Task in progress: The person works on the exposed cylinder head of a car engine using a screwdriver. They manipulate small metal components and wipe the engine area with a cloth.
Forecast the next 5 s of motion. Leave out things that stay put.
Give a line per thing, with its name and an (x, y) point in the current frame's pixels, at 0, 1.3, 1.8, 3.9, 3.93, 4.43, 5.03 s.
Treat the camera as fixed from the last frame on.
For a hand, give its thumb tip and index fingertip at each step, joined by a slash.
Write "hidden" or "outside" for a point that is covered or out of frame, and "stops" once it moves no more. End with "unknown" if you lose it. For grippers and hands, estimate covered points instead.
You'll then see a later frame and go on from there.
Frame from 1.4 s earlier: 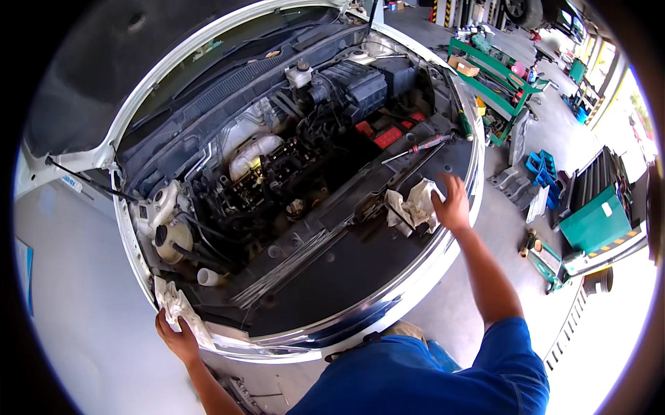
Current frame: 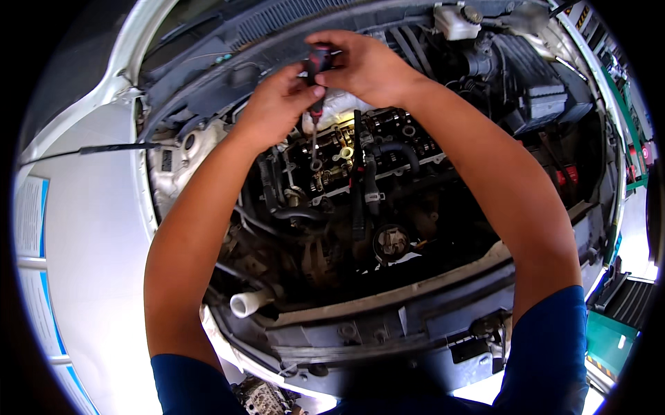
red and black screwdriver: (317, 91) (294, 114) (297, 110) (303, 115) stops
left hand: (319, 89)/(319, 71) (288, 105)/(285, 99) (294, 99)/(278, 86) (303, 99)/(284, 85) (303, 99)/(284, 85) (298, 101)/(278, 88) (296, 101)/(276, 90)
right hand: (319, 82)/(309, 45) (366, 107)/(368, 94) (373, 108)/(377, 94) (383, 113)/(386, 97) (384, 113)/(386, 97) (385, 114)/(388, 97) (385, 118)/(388, 104)

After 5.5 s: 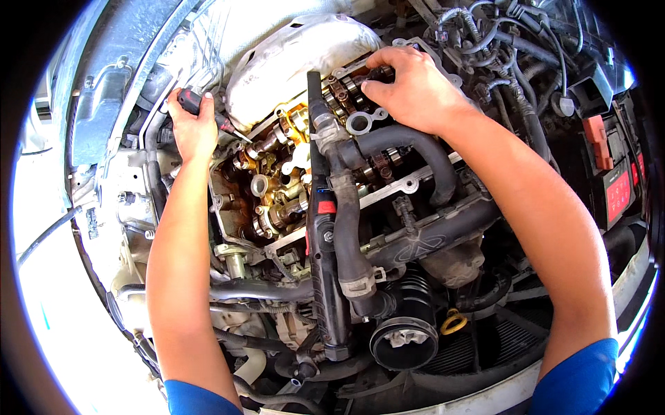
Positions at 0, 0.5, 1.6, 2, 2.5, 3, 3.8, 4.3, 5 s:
red and black screwdriver: (218, 119) (218, 118) (218, 107) (224, 104) (237, 99) (240, 98) (323, 98) (379, 42) (415, 50)
left hand: (208, 92)/(179, 88) (208, 91)/(179, 88) (209, 81)/(181, 71) (218, 74)/(183, 60) (242, 72)/(211, 48) (247, 72)/(217, 46) (345, 19)/outside (276, 156)/(276, 142) (274, 159)/(270, 153)

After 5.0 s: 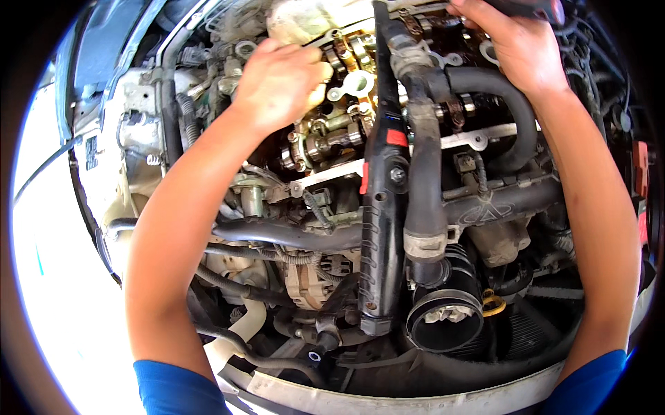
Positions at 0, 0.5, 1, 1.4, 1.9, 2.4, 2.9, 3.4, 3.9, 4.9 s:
left hand: (315, 86)/(312, 79) (290, 94)/(284, 84) (293, 95)/(283, 90) (296, 91)/(284, 90) (302, 93)/(286, 90) (304, 85)/(296, 85) (301, 93)/(289, 92) (306, 91)/(289, 92) (305, 93)/(291, 94) (296, 90)/(290, 83)
right hand: outside outside outside (448, 2)/outside (448, 4)/(446, 1) (448, 4)/(444, 1) (445, 2)/(446, 1) (445, 3)/outside (441, 1)/outside outside

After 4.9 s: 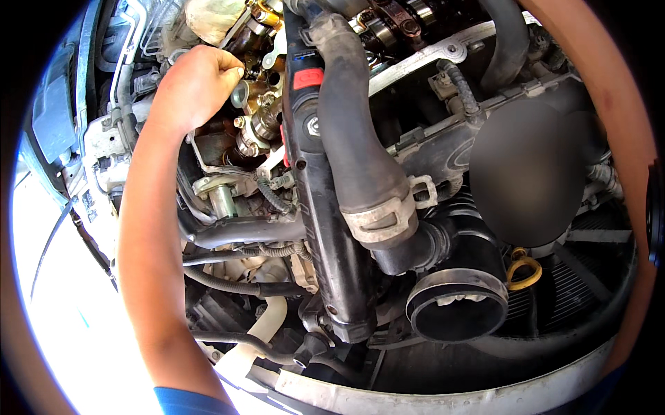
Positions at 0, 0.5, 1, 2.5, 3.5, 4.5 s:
left hand: (240, 73)/(235, 69) (248, 69)/(241, 71) (249, 71)/(245, 72) (251, 70)/(242, 72) (250, 70)/(246, 75) (248, 71)/(228, 42)

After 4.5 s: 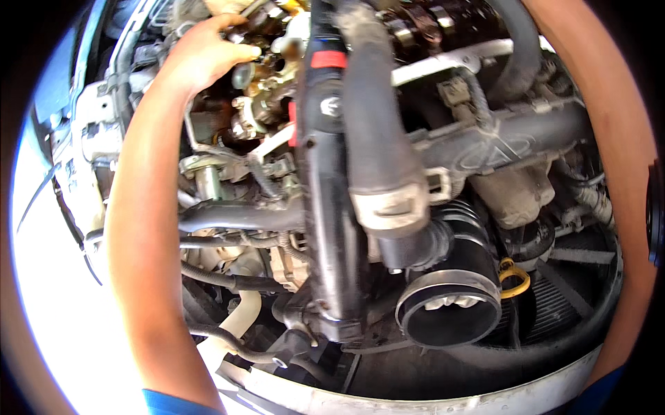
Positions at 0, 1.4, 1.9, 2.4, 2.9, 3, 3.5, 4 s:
red and black screwdriver: hidden (228, 9) (243, 3) outside outside outside outside (259, 26)

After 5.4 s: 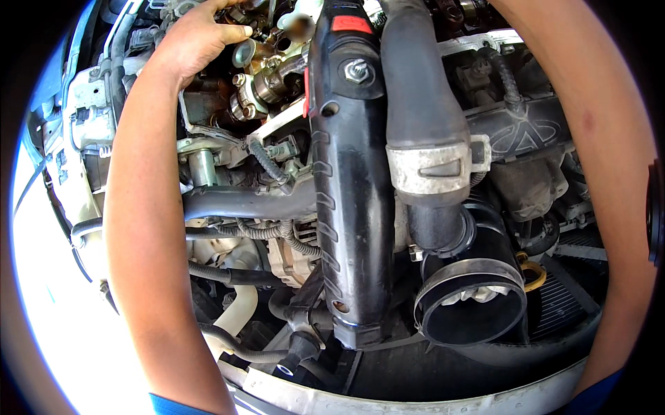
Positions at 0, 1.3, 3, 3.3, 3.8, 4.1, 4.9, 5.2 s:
left hand: (246, 30)/(243, 3) (273, 36)/(253, 1) (275, 13)/(283, 18) (279, 16)/(284, 20) (281, 15)/(292, 13) (283, 24)/(289, 22) (245, 33)/(239, 30) (238, 34)/(232, 34)

